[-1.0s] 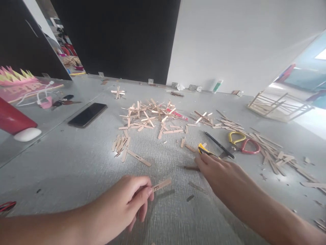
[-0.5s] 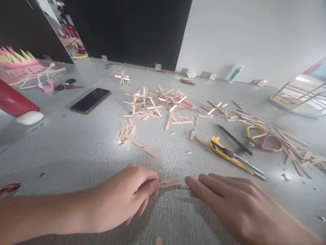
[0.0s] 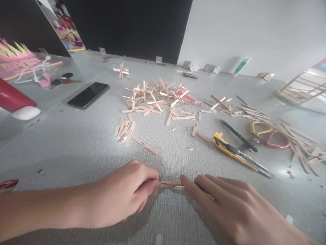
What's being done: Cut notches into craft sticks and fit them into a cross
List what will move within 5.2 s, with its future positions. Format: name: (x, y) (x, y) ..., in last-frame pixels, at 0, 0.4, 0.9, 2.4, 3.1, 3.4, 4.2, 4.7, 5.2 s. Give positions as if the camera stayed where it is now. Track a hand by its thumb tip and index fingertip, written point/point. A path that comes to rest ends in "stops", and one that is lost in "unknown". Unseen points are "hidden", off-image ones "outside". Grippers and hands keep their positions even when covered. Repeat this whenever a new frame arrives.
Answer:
left hand: (160, 179)/(147, 202) (160, 180)/(144, 202) (162, 181)/(141, 204) (164, 181)/(144, 204) (164, 183)/(145, 203) (162, 183)/(147, 203) (162, 181)/(145, 203) (162, 181)/(144, 205) (164, 185)/(143, 207)
right hand: (204, 196)/(183, 180) (203, 197)/(182, 180) (200, 205)/(184, 182) unknown

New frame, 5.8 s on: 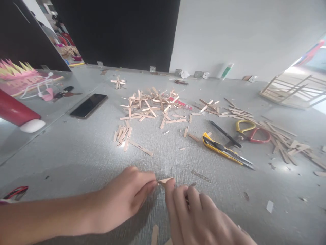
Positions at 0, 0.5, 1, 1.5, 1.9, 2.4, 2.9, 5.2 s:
notched wooden craft stick: (162, 181) (161, 177) (156, 196) (154, 187) (135, 159) (150, 178) (149, 182) hidden
slim gold craft knife: (164, 186) (171, 177) (162, 198) (164, 198) (178, 163) (175, 161) (173, 160) hidden
left hand: (159, 183)/(141, 197) (165, 204)/(158, 206) (162, 220)/(166, 199) (166, 202)/(151, 199) (149, 163)/(155, 155) (158, 186)/(155, 168) (166, 200)/(158, 178) unknown
right hand: (180, 196)/(171, 184) (191, 186)/(174, 168) (180, 211)/(166, 197) (182, 198)/(173, 188) (184, 169)/(180, 169) (180, 168)/(180, 171) (179, 168)/(177, 166) unknown

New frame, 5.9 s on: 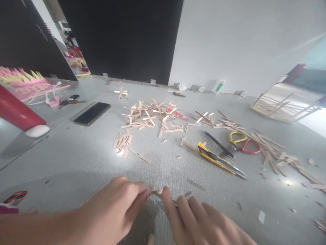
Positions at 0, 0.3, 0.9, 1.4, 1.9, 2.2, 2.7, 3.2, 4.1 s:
notched wooden craft stick: (156, 192) (151, 161) (157, 170) (157, 168) (160, 184) (156, 193) (153, 189) (156, 188) (156, 193)
slim gold craft knife: hidden (200, 185) (189, 178) (189, 179) (188, 178) (189, 175) stops
large yellow and black utility knife: (220, 161) (220, 161) (220, 161) (220, 161) (220, 161) (220, 161) (225, 142) (217, 175) (209, 205)
left hand: (150, 190)/(144, 209) (146, 164)/(140, 182) (147, 171)/(148, 191) (149, 169)/(149, 189) (154, 179)/(149, 192) (149, 189)/(153, 189) (148, 201)/(147, 200) (148, 199)/(147, 199) (146, 193)/(151, 196)

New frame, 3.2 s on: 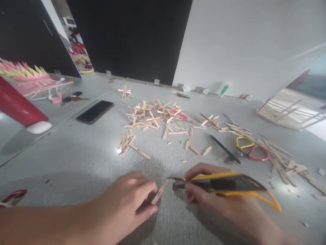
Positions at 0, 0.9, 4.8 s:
large yellow and black utility knife: (229, 185) (219, 216) (182, 229)
left hand: (151, 205)/(150, 205) (150, 198)/(155, 202) (155, 194)/(147, 215)
right hand: (190, 182)/(187, 185) (186, 195)/(177, 190) unknown

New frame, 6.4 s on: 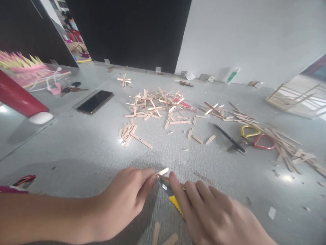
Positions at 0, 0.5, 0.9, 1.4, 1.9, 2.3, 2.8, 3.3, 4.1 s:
notched wooden craft stick: (160, 174) (161, 172) (159, 167) (162, 163) (163, 165) (165, 166) (165, 181) (153, 182) (151, 177)
slim gold craft knife: (167, 180) (165, 179) (167, 172) (170, 176) (178, 178) (184, 180) (188, 187) (200, 199) (208, 152)
left hand: (157, 178)/(149, 195) (157, 179)/(148, 195) (151, 176)/(149, 193) (141, 178)/(158, 177) (145, 176)/(151, 191) (149, 178)/(153, 194) (165, 190)/(167, 185) (167, 184)/(162, 181) (137, 178)/(142, 182)
right hand: (190, 199)/(174, 176) (188, 201)/(174, 178) (185, 186)/(171, 168) (179, 188)/(164, 184) unknown

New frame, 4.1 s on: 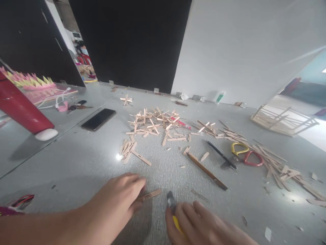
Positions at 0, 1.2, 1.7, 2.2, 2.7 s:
notched wooden craft stick: (150, 195) (169, 199) (165, 205) (165, 208) (163, 210)
large yellow and black utility knife: (177, 221) (221, 190) (219, 193) (218, 195) (218, 198)
left hand: (136, 196)/(141, 200) (163, 212)/(167, 219) (167, 219)/(172, 180) (172, 221)/(178, 184) (171, 220)/(179, 188)
right hand: (178, 223)/(171, 213) (172, 191)/(181, 199) unknown

